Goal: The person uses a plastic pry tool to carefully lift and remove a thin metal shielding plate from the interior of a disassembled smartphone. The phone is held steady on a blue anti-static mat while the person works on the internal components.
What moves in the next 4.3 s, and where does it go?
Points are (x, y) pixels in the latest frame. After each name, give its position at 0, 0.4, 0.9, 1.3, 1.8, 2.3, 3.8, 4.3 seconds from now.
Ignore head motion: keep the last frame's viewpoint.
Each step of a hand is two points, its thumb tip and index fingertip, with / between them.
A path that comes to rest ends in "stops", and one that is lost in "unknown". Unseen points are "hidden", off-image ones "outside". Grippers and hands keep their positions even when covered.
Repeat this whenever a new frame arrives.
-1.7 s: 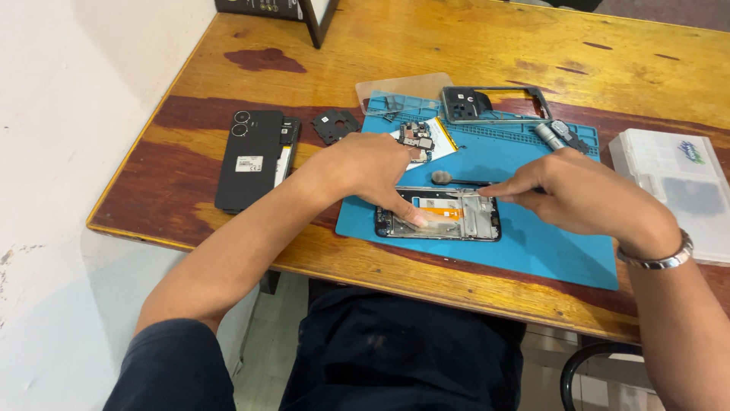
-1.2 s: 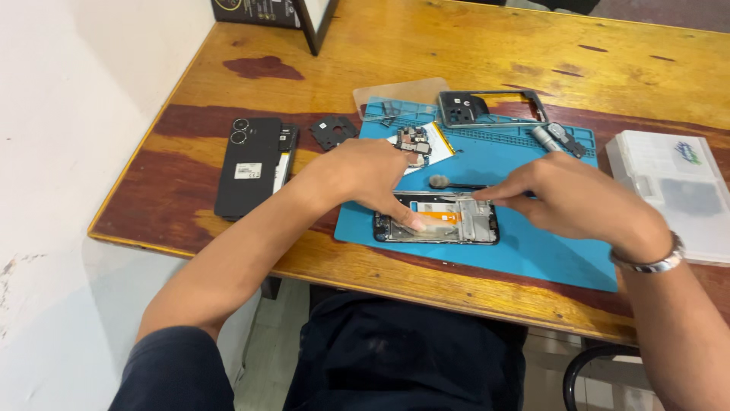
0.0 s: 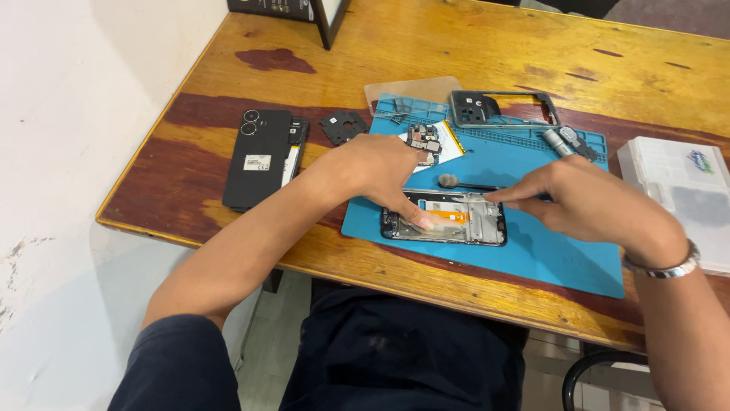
blue and silver pry tool: (479, 199) (480, 201) (472, 199) (477, 199) (478, 192) (467, 195) (461, 197) (457, 198)
left hand: (419, 235)/(416, 163) (420, 233)/(412, 167) (418, 236)/(410, 171) (417, 238)/(414, 166) (418, 236)/(413, 167) (416, 236)/(410, 170) (413, 241)/(389, 189) (414, 240)/(390, 188)
right hand: (513, 209)/(487, 194) (508, 214)/(483, 198) (508, 211)/(482, 196) (511, 207)/(483, 195) (515, 197)/(489, 189) (512, 200)/(478, 193) (523, 200)/(475, 197) (518, 204)/(465, 196)

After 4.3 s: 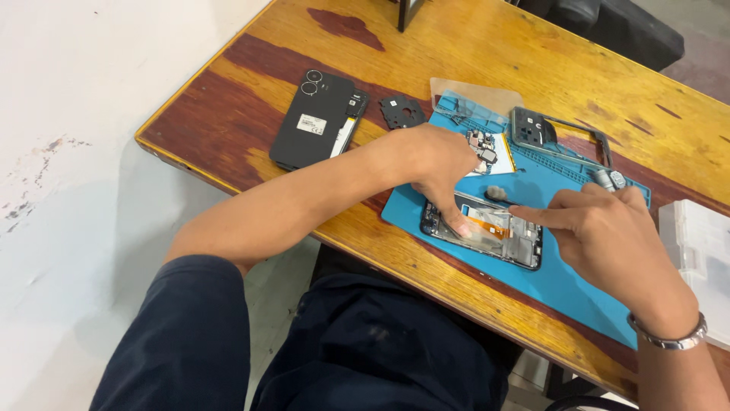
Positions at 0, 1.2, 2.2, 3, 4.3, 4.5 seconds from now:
left hand: (452, 241)/(436, 183) (454, 242)/(446, 180) (455, 241)/(448, 179) stops
right hand: (565, 232)/(513, 210) (537, 234)/(514, 213) (551, 236)/(508, 210) (542, 232)/(509, 208) (539, 230)/(510, 211) (535, 231)/(510, 210)

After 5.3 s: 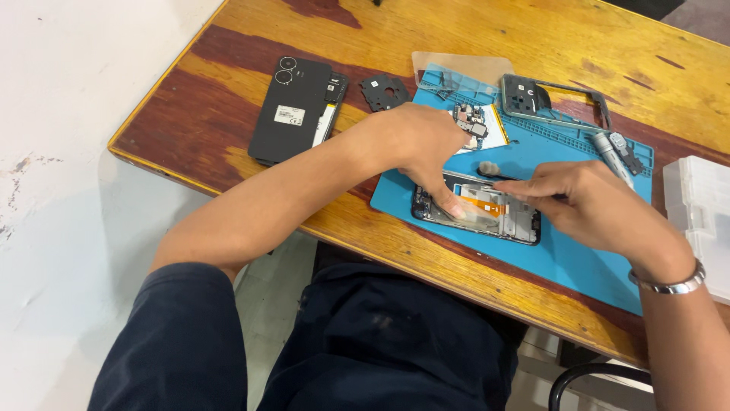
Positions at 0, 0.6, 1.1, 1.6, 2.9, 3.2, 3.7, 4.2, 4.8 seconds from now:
left hand: (448, 224)/(443, 158) (449, 222)/(445, 159) (450, 223)/(444, 158) (449, 221)/(448, 153) (445, 215)/(432, 162) (444, 215)/(427, 159) (460, 186)/(396, 167) (444, 200)/(396, 171) (444, 200)/(399, 169)
right hand: (526, 205)/(497, 185) (532, 203)/(502, 186) (533, 204)/(502, 184) (556, 198)/(552, 164) outside outside (499, 182)/(487, 166) (506, 219)/(471, 181) (505, 214)/(471, 176)

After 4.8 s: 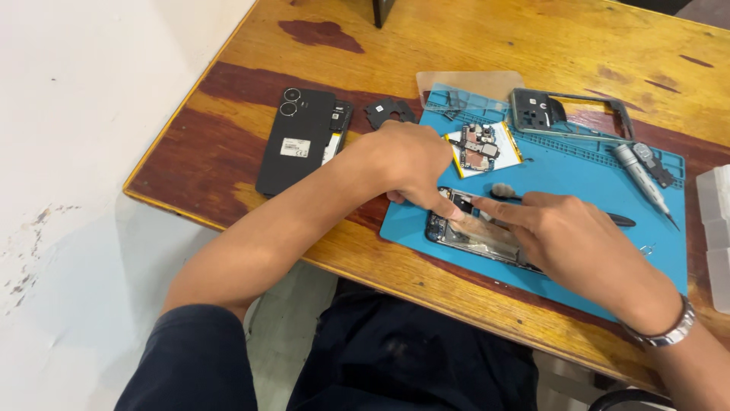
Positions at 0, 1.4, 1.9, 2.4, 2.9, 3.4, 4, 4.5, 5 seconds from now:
blue and silver pry tool: hidden hidden hidden (492, 204) (529, 215) (528, 212) (527, 212) (522, 212) (518, 210)
left hand: (450, 223)/(401, 194) (450, 221)/(402, 190) (452, 220)/(406, 189) (451, 221)/(405, 190) (472, 225)/(413, 180) (465, 237)/(413, 179) stops
right hand: (515, 235)/(475, 198) (495, 222)/(469, 193) (501, 223)/(475, 192) (535, 226)/(508, 207) (577, 233)/(547, 224) (563, 231)/(541, 218) (564, 233)/(534, 218) (573, 235)/(544, 222) (553, 228)/(529, 211)

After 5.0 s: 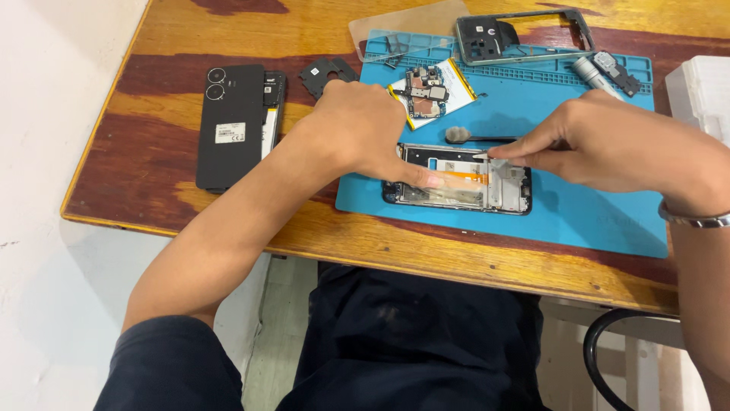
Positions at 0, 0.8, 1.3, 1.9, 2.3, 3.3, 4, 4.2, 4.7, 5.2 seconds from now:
blue and silver pry tool: (484, 155) (483, 157) (457, 151) (455, 157) (458, 155) (457, 159) (547, 77) (548, 74) (529, 74) (482, 103)
clear plastic film flap: (453, 188) (453, 188) (455, 188) (453, 188) (453, 189) (451, 189) (447, 169) (447, 170) (452, 175) (454, 187)
left hand: (429, 195)/(368, 144) (429, 197)/(369, 143) (426, 197)/(370, 139) (425, 195)/(371, 137) (427, 196)/(372, 138) (427, 197)/(372, 138) (402, 206)/(371, 146) (409, 188)/(406, 132) (415, 169)/(407, 150) (403, 189)/(402, 186)
right hand: (522, 168)/(495, 154) (523, 169)/(495, 156) (493, 167)/(466, 145) (490, 172)/(462, 152) (490, 171)/(465, 151) (487, 175)/(464, 156) (539, 59)/(532, 83) (565, 44)/(551, 69) (547, 47)/(525, 55) (490, 82)/(474, 101)

